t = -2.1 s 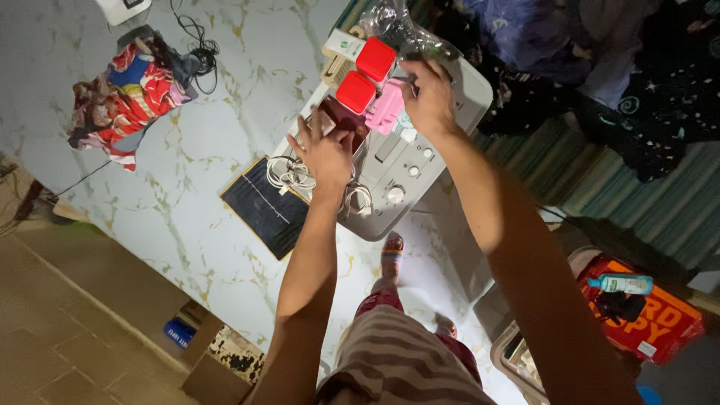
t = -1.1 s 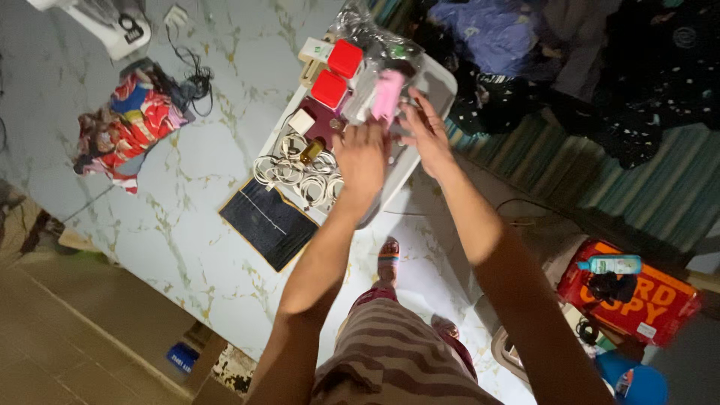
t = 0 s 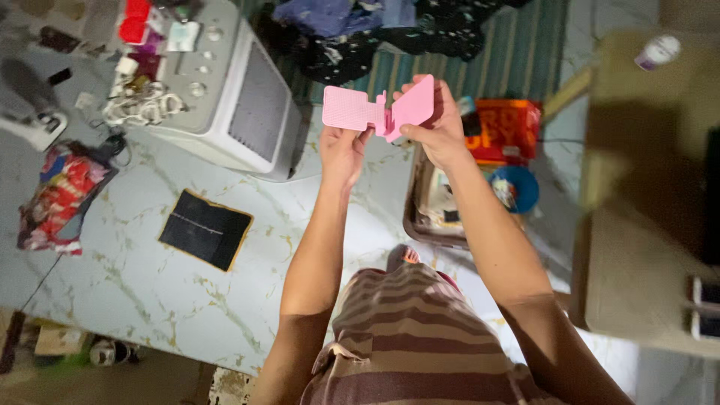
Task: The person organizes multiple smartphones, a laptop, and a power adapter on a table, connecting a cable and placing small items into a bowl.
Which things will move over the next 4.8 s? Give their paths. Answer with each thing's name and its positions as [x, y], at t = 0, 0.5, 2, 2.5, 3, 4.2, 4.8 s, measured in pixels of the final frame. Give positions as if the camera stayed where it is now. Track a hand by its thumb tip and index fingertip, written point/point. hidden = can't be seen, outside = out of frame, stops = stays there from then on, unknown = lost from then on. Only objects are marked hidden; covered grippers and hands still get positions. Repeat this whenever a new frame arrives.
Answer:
pink folding phone stand: [379, 110] [456, 176] [631, 279] [640, 299] stops
white smartphone: [708, 324] [708, 324] outside [713, 335] outside [697, 315] [702, 330]
left hand: [358, 119]/[357, 105] [434, 176]/[421, 155] [641, 284]/[633, 270] [642, 306]/[638, 283] [655, 318]/[632, 296] [680, 325]/[661, 307] [665, 331]/[663, 333]
right hand: [401, 131]/[417, 80] [477, 215]/[513, 179] [705, 335]/[711, 313] [694, 344]/[695, 313] [696, 343]/[712, 302] [656, 327]/[665, 290] outside

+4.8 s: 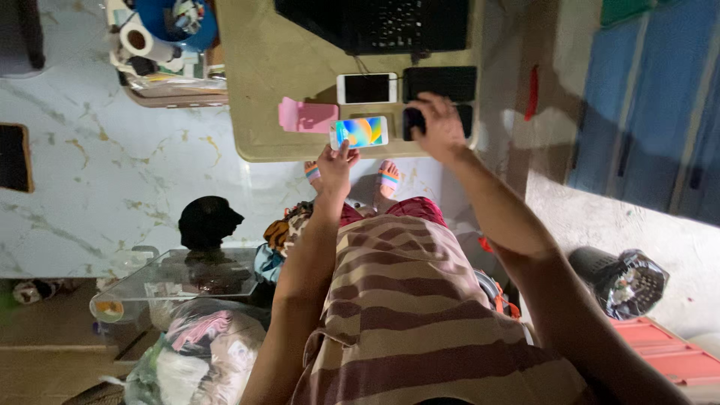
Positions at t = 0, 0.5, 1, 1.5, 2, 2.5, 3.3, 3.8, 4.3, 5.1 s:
pink folding phone stand: [308, 116] [308, 116] [308, 116] [312, 115] [304, 117] [303, 116] [416, 79] outside outside outside
black smartphone with blue edge: [438, 121] [434, 121] [420, 114] [264, 102] [281, 107] [279, 108] [368, 47] outside outside outside
left hand: [346, 143]/[347, 146] [352, 132]/[335, 134] [375, 133]/[363, 126] [263, 119]/[247, 112] [284, 119]/[274, 114] [285, 118]/[263, 107] [377, 69]/[365, 55] outside outside outside
right hand: [414, 131]/[414, 103] [437, 145]/[435, 104] [424, 143]/[428, 93] [322, 124]/[315, 80] [309, 135]/[304, 98] [308, 134]/[301, 98] [427, 101]/[426, 58] [565, 11]/outside outside outside

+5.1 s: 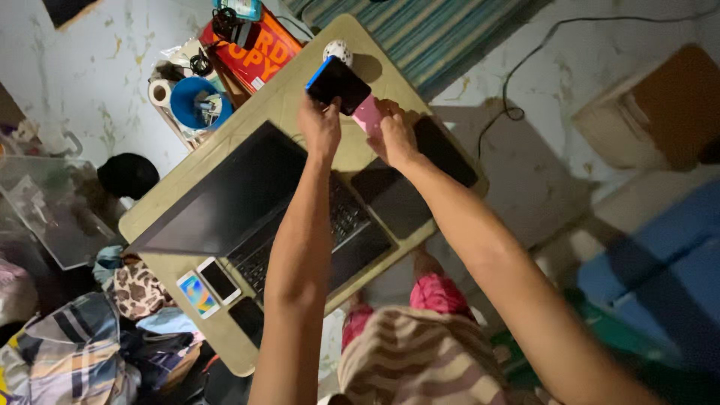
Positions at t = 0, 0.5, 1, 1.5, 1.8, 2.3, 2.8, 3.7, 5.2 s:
pink folding phone stand: [367, 115] [383, 97] [376, 107] [378, 104] [382, 101] [373, 99] [373, 99] [373, 99] hidden
black smartphone with blue edge: [339, 85] [368, 67] [361, 75] [360, 72] [363, 71] [365, 67] [365, 67] [365, 67] hidden
left hand: [338, 97]/[325, 84] [366, 73]/[353, 58] [358, 85]/[345, 69] [360, 79]/[347, 77] [366, 81]/[341, 59] [380, 168]/[367, 163] [280, 263]/[272, 260] [149, 339]/[135, 326] outside
right hand: [373, 141]/[378, 107] [391, 110]/[393, 79] [385, 124]/[393, 88] [388, 119]/[391, 82] [396, 114]/[394, 83] [386, 137]/[387, 116] [320, 210]/[316, 196] [179, 307]/[183, 292] outside

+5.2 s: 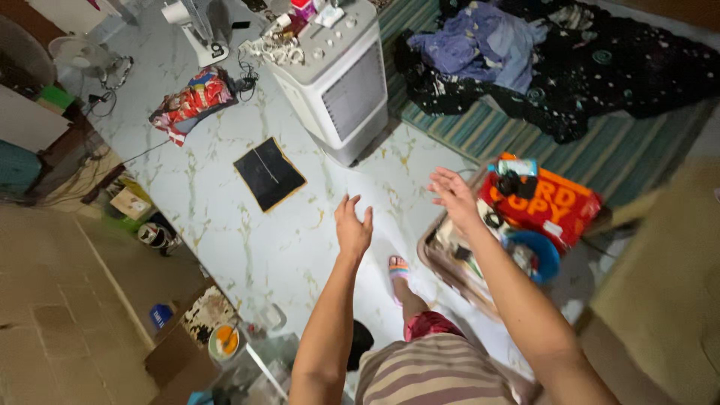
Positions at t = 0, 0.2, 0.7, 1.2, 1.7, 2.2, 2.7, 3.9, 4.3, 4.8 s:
thin-framed eyeglasses: hidden hidden hidden hidden hidden hidden hidden [326, 41] [426, 122] [529, 252]
left hand: [370, 209]/[357, 197] [369, 152]/[358, 140] [345, 56]/[337, 45] [326, 3]/outside outside [251, 26]/[247, 26] [254, 53]/[251, 48] [307, 53]/[300, 38] [399, 124]/[401, 119] [493, 246]/[497, 238]
right hand: [437, 185]/[437, 172] [416, 135]/[419, 122] [370, 49]/[376, 38] [343, 7]/outside [343, 18]/[353, 4] outside [293, 39]/[295, 36] [349, 38]/[352, 35] [446, 118]/[450, 114] [557, 250]/[561, 242]

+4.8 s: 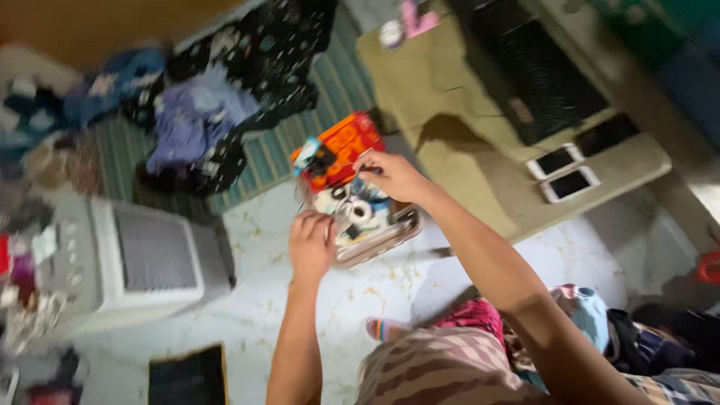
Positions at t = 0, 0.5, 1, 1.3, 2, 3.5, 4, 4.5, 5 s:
thin-framed eyeglasses: [353, 197] [555, 92] [657, 54] [677, 29] [605, 8] outside outside outside [434, 8]
black wired mouse: hidden [477, 7] [477, 7] [477, 7] [477, 7] hidden hidden [477, 26] [483, 5]
left hand: [335, 222]/[329, 216] [519, 135]/[519, 125] [638, 93]/[636, 80] [670, 66]/[670, 56] [593, 41]/[586, 42] outside outside [438, 12]/[435, 15] [441, 31]/[433, 30]
right hand: [361, 176]/[357, 169] [565, 70]/[561, 49] [655, 20]/[643, 2] [662, 9]/outside outside [448, 17]/[441, 18] [435, 35]/[428, 34] [465, 43]/[462, 43] [414, 13]/[412, 10]

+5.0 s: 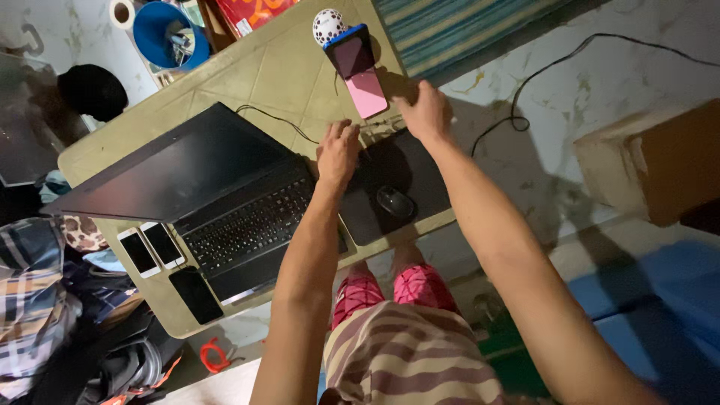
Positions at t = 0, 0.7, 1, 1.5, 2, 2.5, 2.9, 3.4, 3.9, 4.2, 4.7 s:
black smartphone with blue edge: [350, 52] [350, 52] [350, 52] [350, 57] [338, 56] [335, 55] [335, 55] [335, 55] hidden hidden hidden
left hand: [355, 141]/[358, 129] [354, 140]/[355, 129] [351, 125]/[337, 112] [346, 76]/[342, 63] [340, 73]/[334, 65] [343, 122]/[329, 120] [345, 129]/[328, 125] [223, 258]/[214, 248] [112, 338]/[106, 328] [137, 301]/[131, 282] [165, 292]/[164, 267]
right hand: [396, 100]/[413, 97] [406, 103]/[418, 107] [394, 98]/[403, 90] [371, 95]/[377, 76] [356, 100]/[363, 67] [397, 95]/[403, 92] [396, 94]/[411, 88] [217, 228]/[219, 222] [136, 299]/[132, 278] [148, 280]/[138, 258] [198, 306]/[204, 292]

